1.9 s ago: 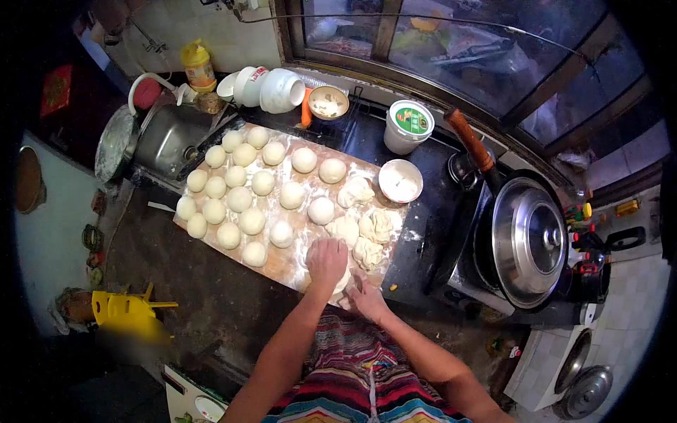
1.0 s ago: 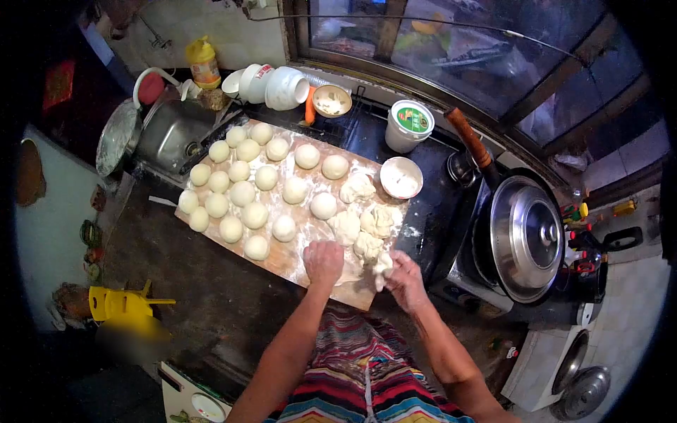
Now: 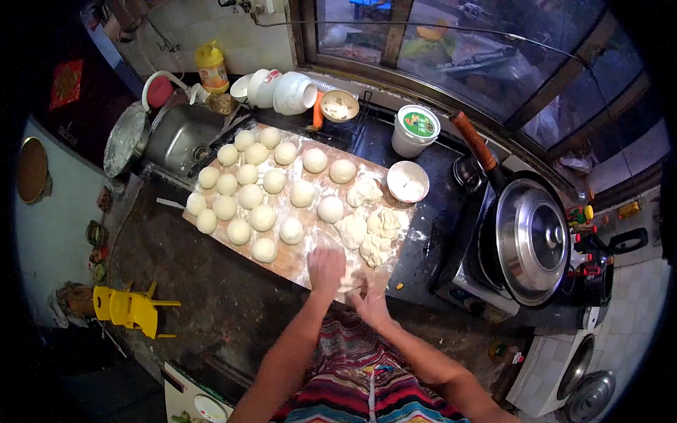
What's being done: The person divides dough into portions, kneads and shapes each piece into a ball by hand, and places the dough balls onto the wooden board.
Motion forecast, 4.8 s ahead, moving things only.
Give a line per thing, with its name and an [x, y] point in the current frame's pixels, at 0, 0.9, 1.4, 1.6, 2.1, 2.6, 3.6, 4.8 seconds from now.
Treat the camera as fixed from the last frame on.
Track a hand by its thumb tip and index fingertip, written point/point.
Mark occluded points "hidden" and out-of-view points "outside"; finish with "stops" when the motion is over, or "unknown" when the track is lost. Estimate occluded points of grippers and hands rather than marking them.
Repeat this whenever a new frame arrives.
left hand: [340, 255]/[336, 259] [332, 260]/[335, 266] [340, 263]/[337, 253] [335, 265]/[330, 254] [332, 265]/[329, 256] [336, 268]/[331, 261] [336, 272]/[333, 261] [333, 251]/[327, 243]
right hand: [352, 289]/[358, 276] [353, 285]/[354, 270] [347, 278]/[350, 266] [350, 297]/[345, 279] [348, 294]/[347, 276] [347, 294]/[345, 276] [344, 299]/[343, 279] [350, 283]/[353, 261]

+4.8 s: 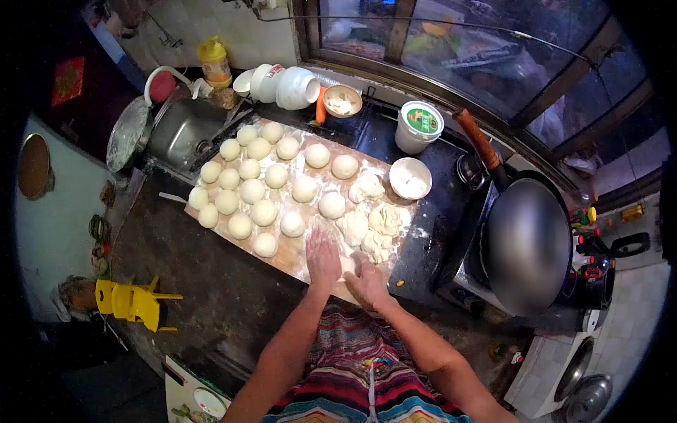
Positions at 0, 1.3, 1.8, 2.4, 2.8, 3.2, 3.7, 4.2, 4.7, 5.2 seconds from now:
white dough portion: [344, 265] [347, 291] [344, 288] [307, 263] [300, 258] stops
white dough portion: [353, 226] [353, 226] [353, 226] [353, 226] [353, 226] [353, 255] [356, 265] [352, 277] [342, 257] [359, 256]
left hand: [334, 247]/[329, 238] [343, 276]/[342, 268] [343, 273]/[344, 264] [316, 276]/[301, 258] [350, 265]/[345, 244] [361, 272]/[354, 254] [361, 233]/[354, 237] [364, 269]/[357, 272] [376, 263]/[376, 252] [369, 262]/[370, 258]
right hand: [350, 279]/[353, 257] [351, 304]/[346, 283] [344, 295]/[345, 273] [338, 287]/[341, 265] [376, 268]/[380, 253] [386, 262]/[394, 249] [384, 269]/[391, 251] [394, 269]/[400, 259] [399, 257]/[403, 246] [386, 260]/[387, 249]

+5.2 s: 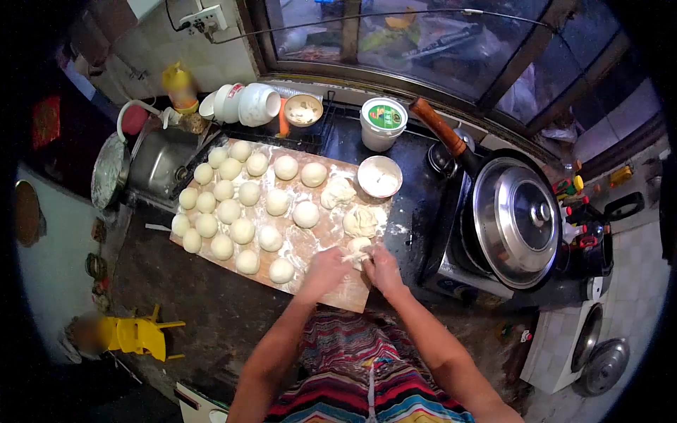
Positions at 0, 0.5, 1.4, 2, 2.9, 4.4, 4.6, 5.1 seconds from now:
white dough portion: [336, 261] [335, 255] [335, 277] [334, 275] [338, 279] [327, 271] [336, 284] [339, 284]
left hand: [346, 266]/[347, 261] [325, 260]/[323, 245] [333, 257]/[328, 258] [328, 255]/[324, 258] [325, 256]/[326, 261] [324, 242]/[321, 243] [327, 264]/[328, 265] [334, 276]/[332, 270]
right hand: [366, 261]/[365, 250] [378, 250]/[382, 230] [339, 280]/[346, 260] [339, 287]/[346, 271] [341, 283]/[343, 268] [338, 272]/[345, 263] [337, 290]/[339, 277] [343, 287]/[343, 271]

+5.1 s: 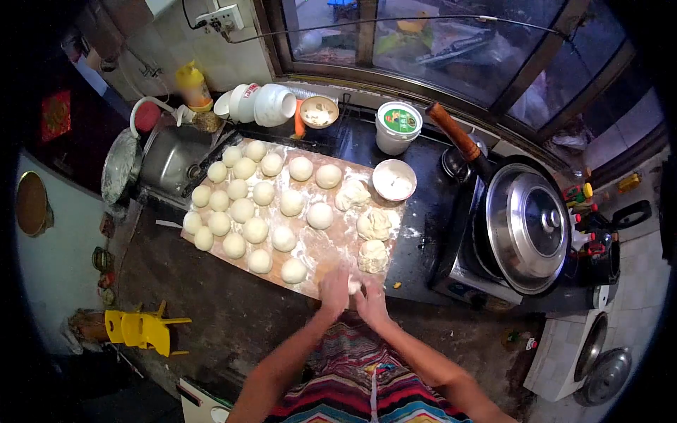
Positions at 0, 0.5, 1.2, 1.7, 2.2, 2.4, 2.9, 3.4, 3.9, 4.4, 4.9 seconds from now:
white dough portion: [351, 286] [353, 286] [348, 291] [349, 294] [348, 288] [348, 277] stops
left hand: [346, 278]/[344, 272] [348, 280]/[346, 271] [344, 267]/[344, 260] [345, 277]/[344, 271] [342, 270]/[339, 260] [344, 255]/[342, 248] [344, 255]/[340, 253] [344, 255]/[341, 247] [346, 258]/[344, 249] [343, 255]/[342, 244] [336, 251]/[334, 244]

